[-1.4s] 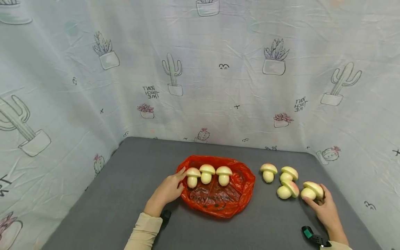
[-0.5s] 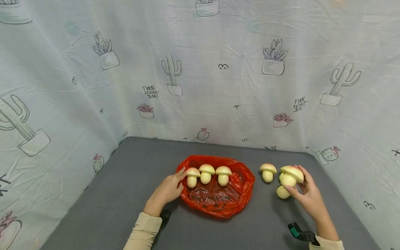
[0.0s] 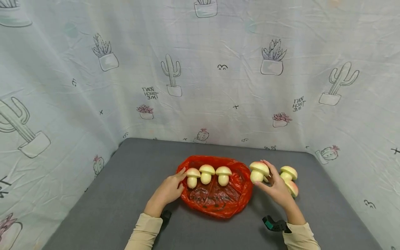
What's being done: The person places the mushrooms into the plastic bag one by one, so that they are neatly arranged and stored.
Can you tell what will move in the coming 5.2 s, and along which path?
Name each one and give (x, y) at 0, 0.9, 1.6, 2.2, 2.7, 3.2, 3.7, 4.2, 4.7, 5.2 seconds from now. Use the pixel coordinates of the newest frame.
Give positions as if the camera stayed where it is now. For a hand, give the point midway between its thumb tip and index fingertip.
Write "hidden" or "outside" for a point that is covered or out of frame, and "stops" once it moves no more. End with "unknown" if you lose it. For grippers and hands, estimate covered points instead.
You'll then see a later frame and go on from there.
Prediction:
pale yellow toy mushroom: (259, 172) (240, 174) (239, 176) stops
right hand: (259, 172) (239, 174) (238, 176) (238, 178) (239, 176) (248, 172) (269, 176) (287, 183) (290, 188) (288, 191)

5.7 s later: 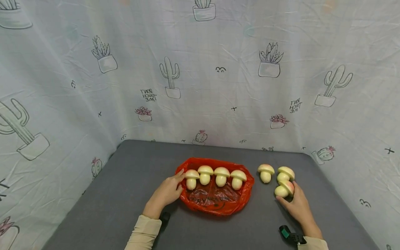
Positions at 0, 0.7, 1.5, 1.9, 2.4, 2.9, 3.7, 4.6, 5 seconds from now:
pale yellow toy mushroom with pink-tinged cap: (284, 189) (285, 189) (282, 182) (275, 179) (256, 180) (239, 182) (213, 182) (205, 189) (203, 191)
right hand: (286, 191) (287, 190) (283, 184) (276, 181) (256, 182) (239, 183) (211, 182) (203, 190) (202, 190)

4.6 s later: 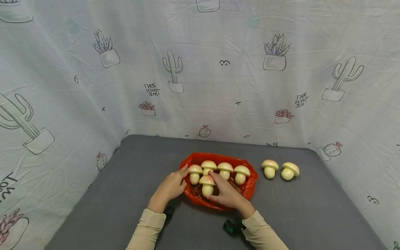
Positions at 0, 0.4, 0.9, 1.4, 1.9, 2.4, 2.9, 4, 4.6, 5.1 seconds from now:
right hand: (206, 185) (204, 186) (204, 186) (204, 184) (211, 178) (224, 170) (242, 163) (292, 162) (292, 169) (292, 170)

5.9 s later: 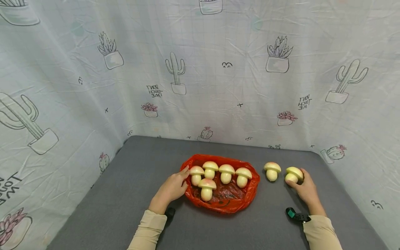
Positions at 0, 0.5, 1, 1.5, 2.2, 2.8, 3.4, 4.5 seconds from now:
pale yellow toy mushroom: (293, 176) (294, 170) (284, 166) (257, 174) (226, 187) (222, 189) stops
right hand: (296, 176) (296, 171) (286, 166) (257, 174) (224, 187) (220, 190) (222, 190) (265, 171)

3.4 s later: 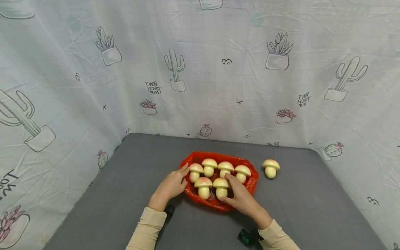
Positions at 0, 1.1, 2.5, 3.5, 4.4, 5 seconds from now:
pale yellow toy mushroom: (271, 168) (271, 168) (271, 168) (271, 169) (262, 173) (244, 181)
right hand: (221, 187) (264, 169) (272, 167) (272, 169) (263, 173) (243, 180)

